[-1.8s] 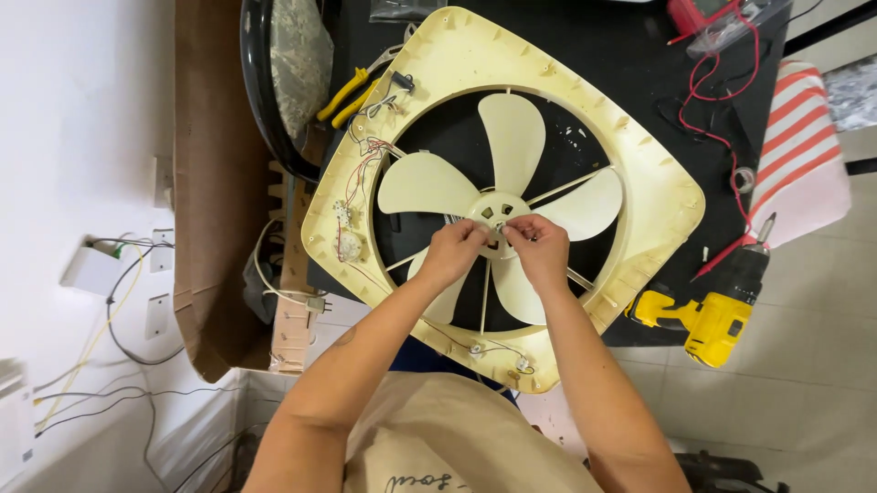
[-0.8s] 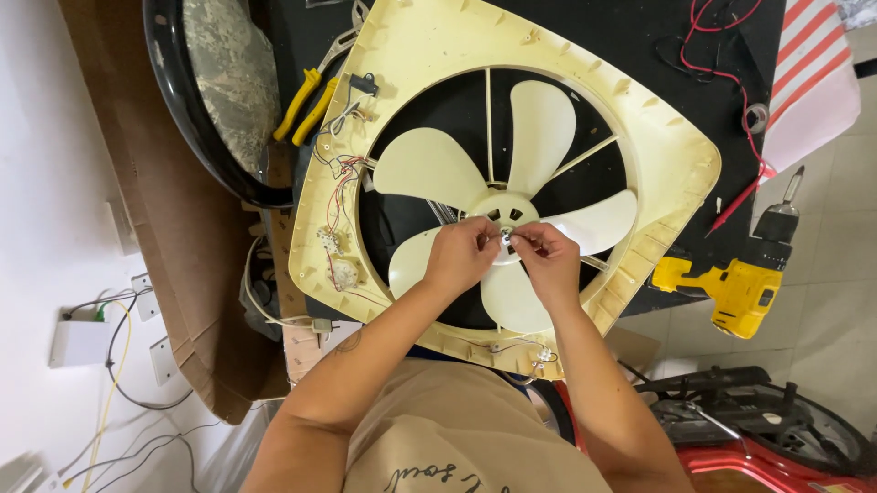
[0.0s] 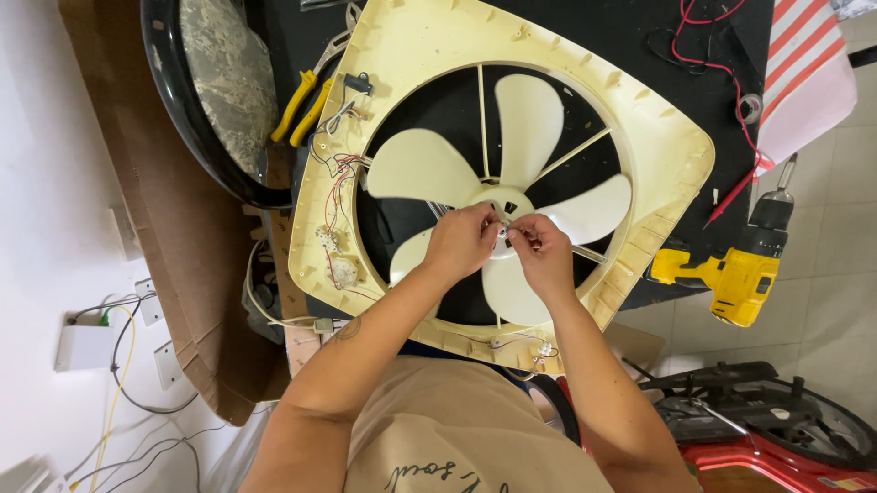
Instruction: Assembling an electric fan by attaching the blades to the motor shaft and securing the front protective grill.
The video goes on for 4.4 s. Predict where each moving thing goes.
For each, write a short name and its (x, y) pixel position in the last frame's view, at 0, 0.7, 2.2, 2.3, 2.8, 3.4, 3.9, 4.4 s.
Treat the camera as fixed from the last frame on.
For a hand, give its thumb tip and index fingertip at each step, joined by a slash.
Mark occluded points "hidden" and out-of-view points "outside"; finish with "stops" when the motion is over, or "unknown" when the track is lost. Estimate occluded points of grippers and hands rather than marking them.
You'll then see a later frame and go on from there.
small metal nut: (502, 230) (502, 228) (501, 230) (498, 230) (472, 231) (464, 239) (487, 235) (499, 228)
left hand: (495, 227)/(494, 227) (493, 226)/(491, 223) (495, 238)/(495, 233) (494, 237)/(493, 236) (467, 234)/(466, 233) (464, 240)/(463, 241) (482, 240)/(482, 241) (494, 231)/(493, 233)
right hand: (511, 232)/(511, 228) (501, 237)/(509, 227) (506, 235)/(509, 224) (505, 238)/(512, 223) (497, 242)/(513, 223) (493, 251)/(518, 227) (493, 258)/(515, 233) (500, 253)/(516, 232)

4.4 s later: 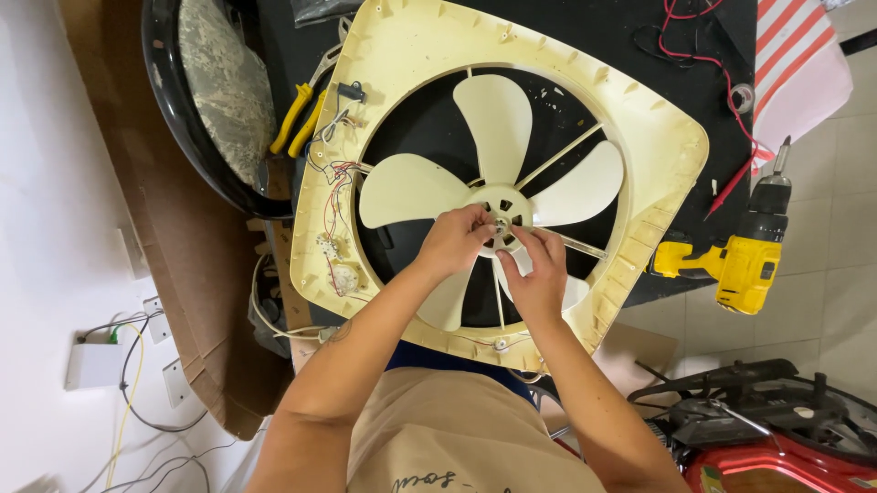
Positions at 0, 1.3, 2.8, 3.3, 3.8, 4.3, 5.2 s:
white five-blade fan propeller: (499, 218) (500, 218) (488, 224) (485, 224) (479, 225) stops
left hand: (491, 230)/(490, 232) (492, 222)/(487, 221) (444, 259)/(471, 275) (432, 301)/(452, 315) (429, 300)/(447, 314) (419, 299)/(439, 312) (420, 301)/(431, 309)
right hand: (497, 251)/(512, 229) (503, 230)/(504, 229) (504, 234)/(501, 229) (501, 230)/(500, 224) (499, 224)/(517, 226) (515, 216)/(520, 225) (491, 234)/(511, 229)

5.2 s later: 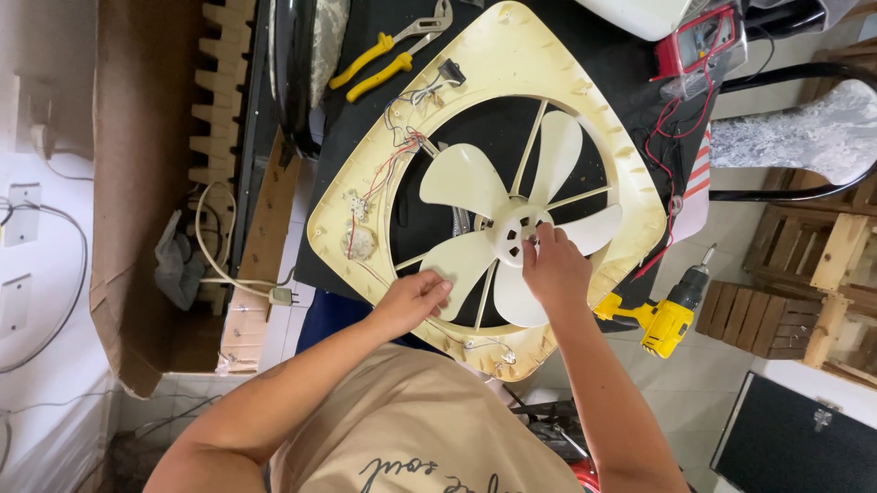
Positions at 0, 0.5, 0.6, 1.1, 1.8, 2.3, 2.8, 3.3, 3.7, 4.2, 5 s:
left hand: (449, 285)/(447, 294) (428, 289)/(417, 264) (428, 288)/(418, 265) (430, 289)/(421, 268) (432, 288)/(421, 269) (433, 288)/(421, 270) (434, 291)/(423, 273) (441, 299)/(426, 278) (436, 297)/(424, 279) (436, 298)/(425, 278) (427, 296)/(420, 293)
right hand: (524, 243)/(539, 244) (529, 236)/(541, 254) (529, 239)/(536, 246) (528, 240)/(543, 252) (532, 239)/(539, 251) (531, 242)/(536, 254) (533, 242)/(537, 251) (530, 248)/(531, 260) (528, 244)/(535, 248) (524, 246)/(528, 249) (555, 290)/(556, 312)

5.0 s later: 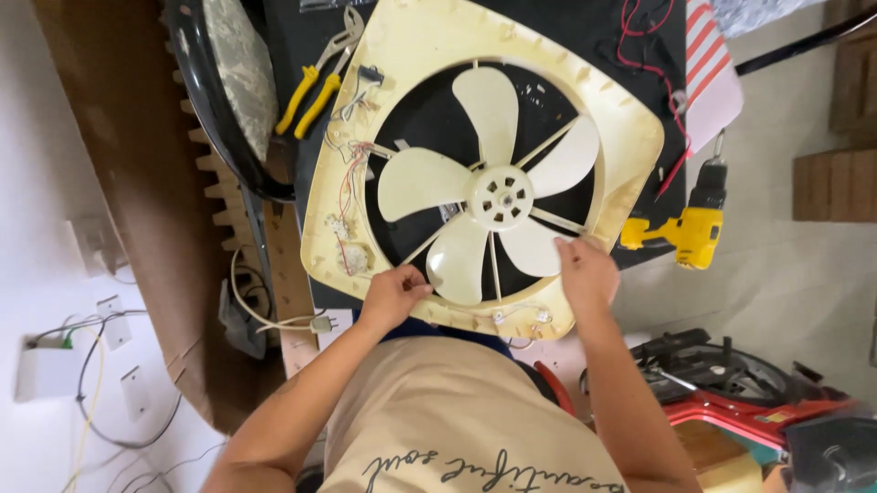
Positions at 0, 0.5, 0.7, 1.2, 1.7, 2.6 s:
left hand: (429, 288)/(424, 287) (465, 324)/(463, 319) (483, 355)/(477, 347) (498, 383)/(488, 373) (488, 388)/(477, 379) (400, 317)/(394, 319)
right hand: (554, 241)/(566, 262) (592, 290)/(591, 283) (583, 320)/(583, 315) (550, 320)/(573, 304) (548, 323)/(569, 307) (593, 295)/(601, 293)

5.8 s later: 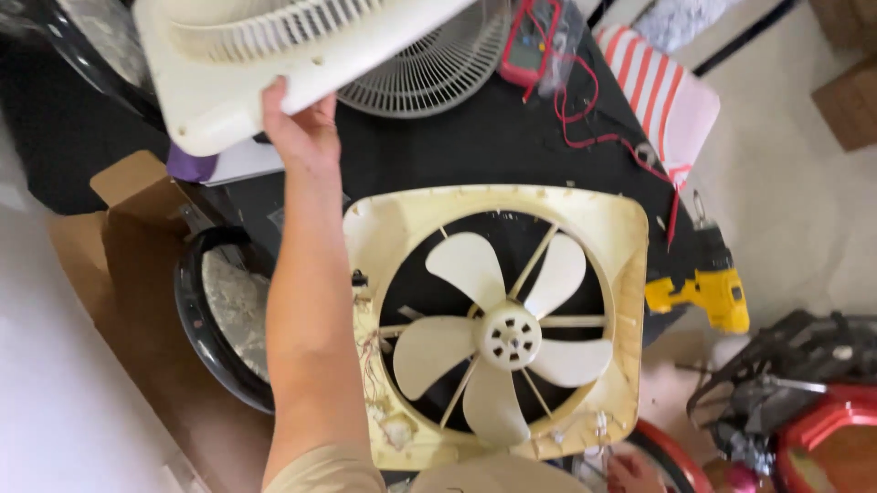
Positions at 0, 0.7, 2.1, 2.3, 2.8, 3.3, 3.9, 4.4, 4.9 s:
white square fan grill: (295, 21) (432, 222) (561, 468) (542, 467) (539, 402) (634, 409) (558, 390) outside outside
left hand: (287, 81)/(277, 59) (280, 492)/(232, 382) outside outside outside outside outside outside outside
right hand: (608, 455)/(608, 456) (722, 365)/(658, 328) (745, 468)/(726, 416) (755, 483)/(719, 405) outside/(789, 421) outside/(862, 492) outside unknown

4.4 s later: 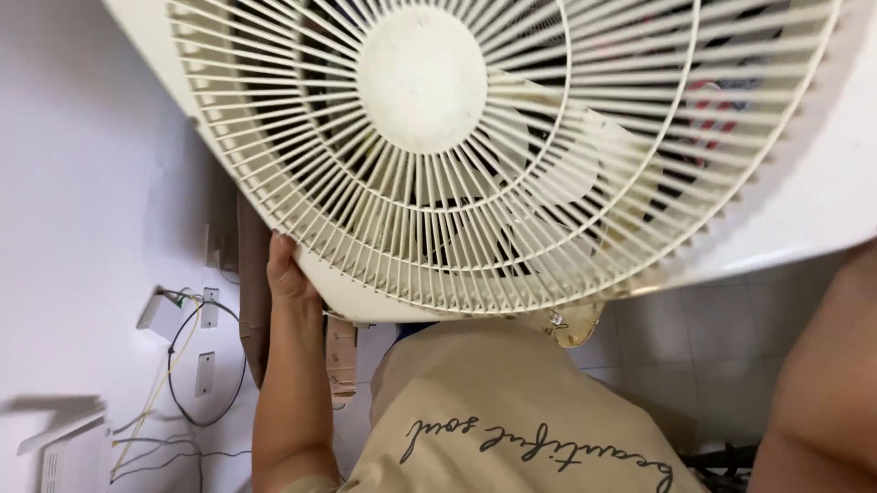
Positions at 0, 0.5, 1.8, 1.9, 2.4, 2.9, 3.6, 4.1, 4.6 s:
white square fan grill: (421, 78) (453, 110) (476, 146) (481, 144) (499, 141) (490, 180) (503, 168) (544, 117) (547, 109)
left hand: (288, 231)/(297, 201) (280, 239)/(289, 183) (399, 268)/(400, 259) (401, 276)/(398, 262) (418, 298)/(413, 287) (430, 316)/(427, 307) (435, 305)/(429, 291) (439, 256)/(434, 246) (443, 275)/(439, 260)

